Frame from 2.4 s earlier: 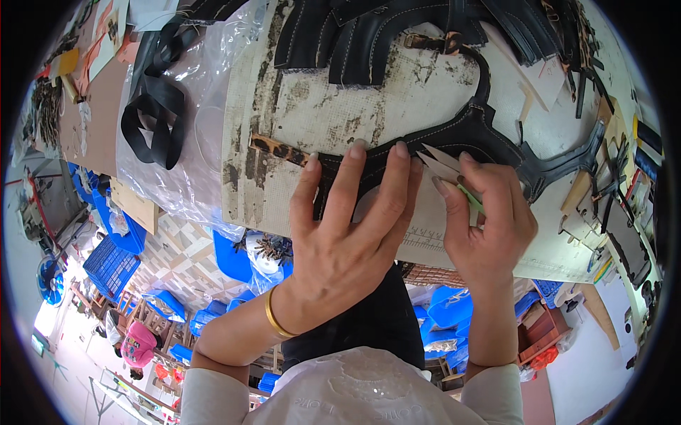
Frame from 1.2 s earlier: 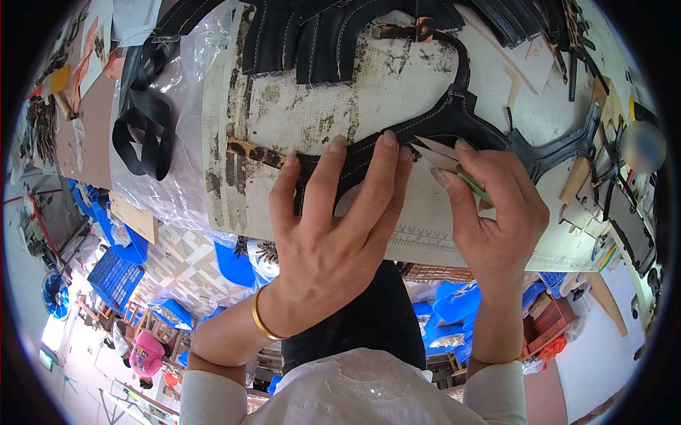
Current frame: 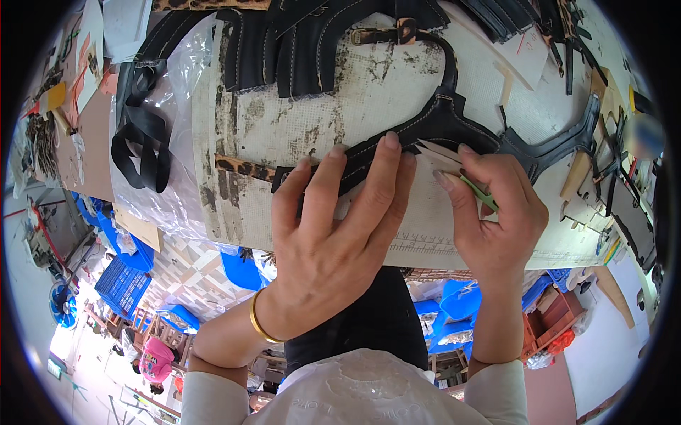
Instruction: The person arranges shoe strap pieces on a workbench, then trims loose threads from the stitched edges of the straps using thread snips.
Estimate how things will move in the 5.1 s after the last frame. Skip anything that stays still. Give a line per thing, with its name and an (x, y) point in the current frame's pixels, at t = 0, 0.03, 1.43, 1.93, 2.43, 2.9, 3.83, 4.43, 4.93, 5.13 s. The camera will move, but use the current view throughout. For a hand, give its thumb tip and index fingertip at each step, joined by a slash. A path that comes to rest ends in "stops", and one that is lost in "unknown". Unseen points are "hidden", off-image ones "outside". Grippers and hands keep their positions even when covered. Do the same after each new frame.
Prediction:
green-handled thread snips: (460, 172) (460, 172) (485, 218) (482, 202) (481, 199) (490, 203) (483, 197) (518, 193) (508, 185) (508, 157)
black and leopard-print sandal strap piece: (428, 123) (428, 123) (444, 173) (444, 163) (445, 164) (446, 164) (443, 155) (441, 156) hidden hidden
left hand: (366, 205)/(396, 160) (366, 204)/(396, 161) (397, 240)/(426, 210) (402, 227)/(424, 202) (402, 228)/(423, 202) (402, 227)/(425, 200) (397, 224)/(440, 186) (416, 202)/(417, 163) unknown
right hand: (447, 172)/(460, 157) (448, 172)/(461, 157) (465, 221)/(481, 209) (475, 206)/(488, 192) (477, 203)/(489, 188) (473, 208)/(489, 196) (480, 196)/(491, 190) (494, 189)/(530, 165) (496, 175)/(521, 156) (499, 154)/(521, 134)

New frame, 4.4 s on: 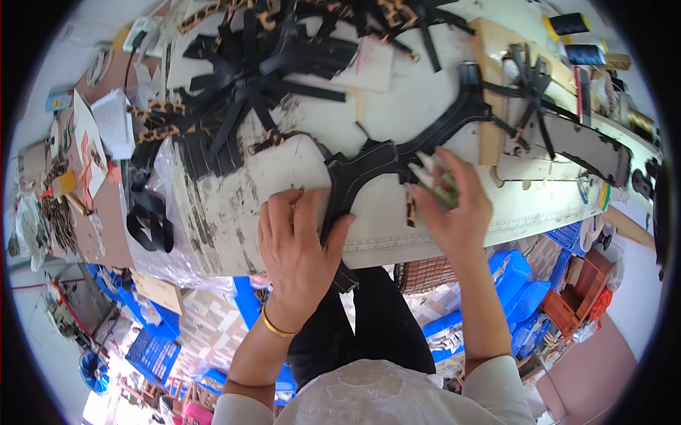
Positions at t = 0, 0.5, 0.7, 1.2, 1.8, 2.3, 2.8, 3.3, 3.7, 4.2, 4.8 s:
green-handled thread snips: (438, 182) (432, 179) (420, 155) (352, 216) (340, 203) (344, 201) (329, 218) (331, 216) (327, 216) (331, 210) (330, 206)
black and leopard-print sandal strap piece: (345, 178) (42, 269) hidden (302, 228) (282, 235) (286, 234) (287, 230) (279, 231) stops
left hand: (340, 219)/(321, 190) (69, 274)/(42, 280) unknown
right hand: (416, 188)/(439, 153) (419, 175)/(432, 149) (412, 156)/(423, 131) (325, 217)/(326, 199) (336, 207)/(331, 190) (334, 211)/(335, 180) (326, 227)/(321, 199) (328, 222)/(320, 195) (324, 220)/(318, 195) (323, 217)/(320, 201) (328, 213)/(324, 192)

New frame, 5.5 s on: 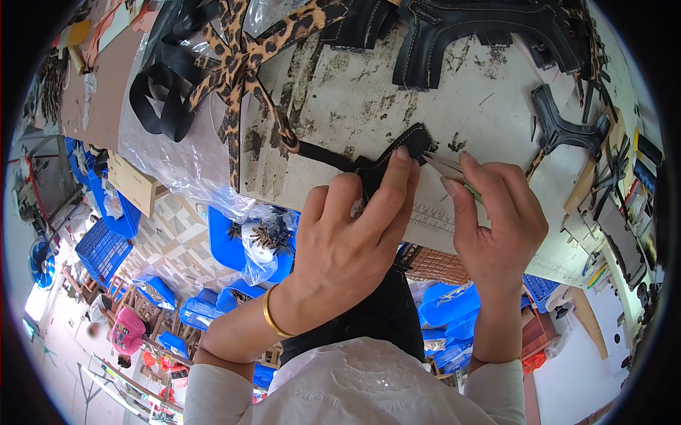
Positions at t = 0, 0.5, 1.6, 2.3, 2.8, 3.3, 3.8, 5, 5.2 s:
green-handled thread snips: (460, 176) (472, 174) (458, 161) (453, 167) (449, 166) (438, 170) (444, 171) (436, 180) (435, 181)
left hand: (372, 213)/(405, 170) (374, 214)/(404, 170) (374, 218)/(409, 170) (372, 216)/(408, 174) (386, 219)/(400, 177) (374, 224)/(397, 185) (377, 223)/(400, 182) (369, 226)/(398, 194) (369, 226)/(399, 194)
right hand: (450, 181)/(461, 158) (450, 173)/(463, 154) (438, 160)/(451, 143) (439, 167)/(449, 145) (439, 168)/(446, 146) (430, 172)/(439, 151) (432, 174)/(440, 150) (427, 182)/(434, 161) (425, 185)/(433, 164)

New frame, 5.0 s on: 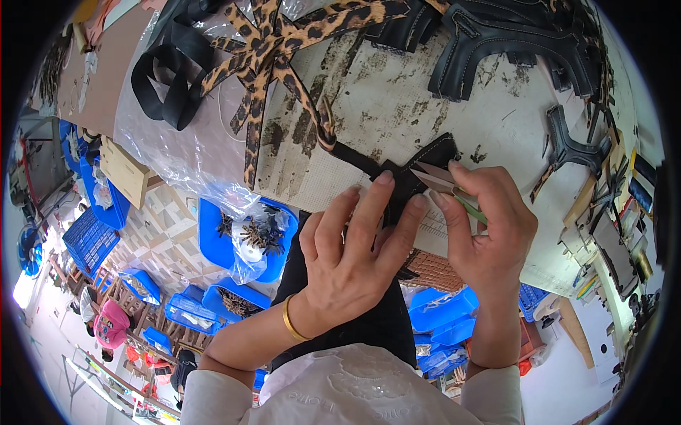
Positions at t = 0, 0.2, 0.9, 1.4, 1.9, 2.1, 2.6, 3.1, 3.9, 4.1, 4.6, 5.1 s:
green-handled thread snips: (453, 189) (452, 190) (458, 192) (453, 186) (447, 194) (444, 194) (441, 196) (435, 191) stops
left hand: (378, 232)/(412, 200) (378, 231)/(414, 201) (375, 233)/(391, 199) (379, 228)/(388, 201) (375, 233)/(390, 200) (373, 232)/(389, 199) (375, 234)/(393, 200) (379, 231)/(394, 201) (381, 234)/(393, 206) (381, 238)/(389, 208) (397, 242)/(396, 202) (390, 237)/(395, 207)
right hand: (443, 191)/(453, 170) (441, 193)/(452, 173) (441, 192)/(450, 180) (440, 185)/(451, 173) (434, 193)/(447, 173) (432, 193)/(444, 173) (432, 197)/(444, 180) (424, 192)/(433, 170) (424, 190)/(432, 177) (421, 189)/(431, 178) (430, 183)/(438, 160) (431, 191)/(435, 168)

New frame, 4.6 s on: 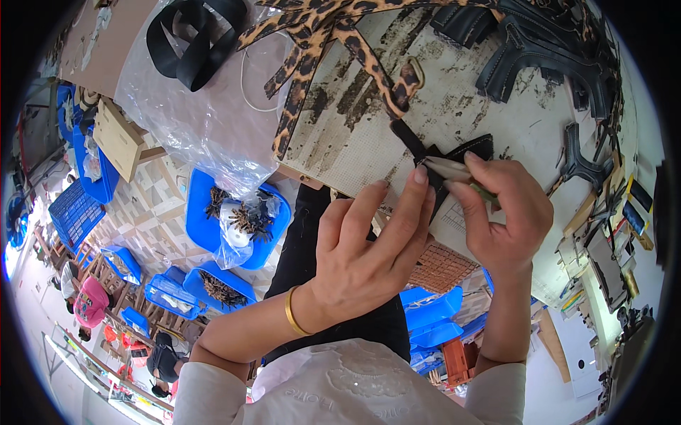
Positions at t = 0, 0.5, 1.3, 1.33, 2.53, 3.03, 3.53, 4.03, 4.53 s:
green-handled thread snips: (465, 177) (462, 181) (395, 278) (373, 304) (481, 203) (483, 201) (476, 199) stops
black and leopard-print sandal strap piece: (434, 173) (434, 173) (303, 135) (309, 143) (405, 185) (403, 184) (407, 182) stops
left hand: (411, 235)/(419, 193) (408, 228)/(418, 198) (342, 208)/(348, 159) (352, 208)/(364, 160) (415, 226)/(434, 190) (417, 231)/(433, 196) (416, 238)/(434, 203) (429, 235)/(433, 200) (428, 234)/(433, 201)
right hand: (457, 177)/(469, 155) (455, 186)/(464, 163) (367, 359)/(371, 222) (365, 363)/(372, 219) (469, 201)/(489, 181) (471, 201)/(491, 179) (464, 198)/(485, 175) stops

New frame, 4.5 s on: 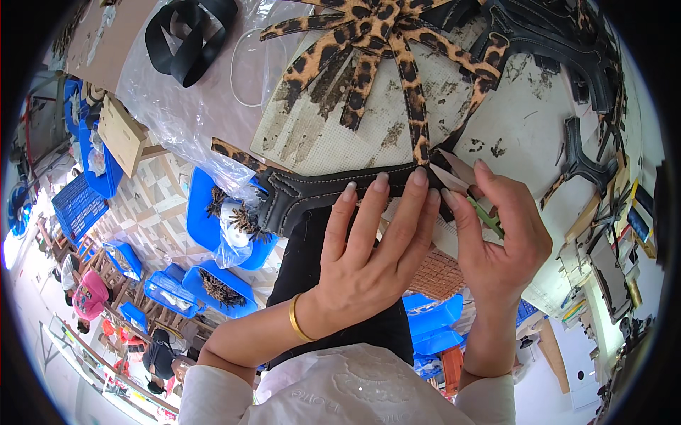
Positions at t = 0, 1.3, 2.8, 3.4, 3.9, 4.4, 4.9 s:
green-handled thread snips: (471, 192) (460, 193) (421, 169) (470, 184) (472, 170) (492, 194) (445, 192)
black and leopard-print sandal strap piece: (398, 177) (398, 173) (370, 165) (394, 147) (398, 136) (385, 140) (385, 155)
left hand: (416, 233)/(421, 198) (409, 241)/(422, 201) (398, 236)/(404, 193) (384, 224)/(408, 188) (369, 211)/(404, 176) (374, 221)/(405, 181) (377, 225)/(397, 190)
right hand: (458, 192)/(477, 166) (452, 192)/(465, 174) (426, 182)/(438, 177) (457, 180)/(482, 168) (471, 171)/(485, 167) (472, 180)/(504, 169) (435, 194)/(462, 173)

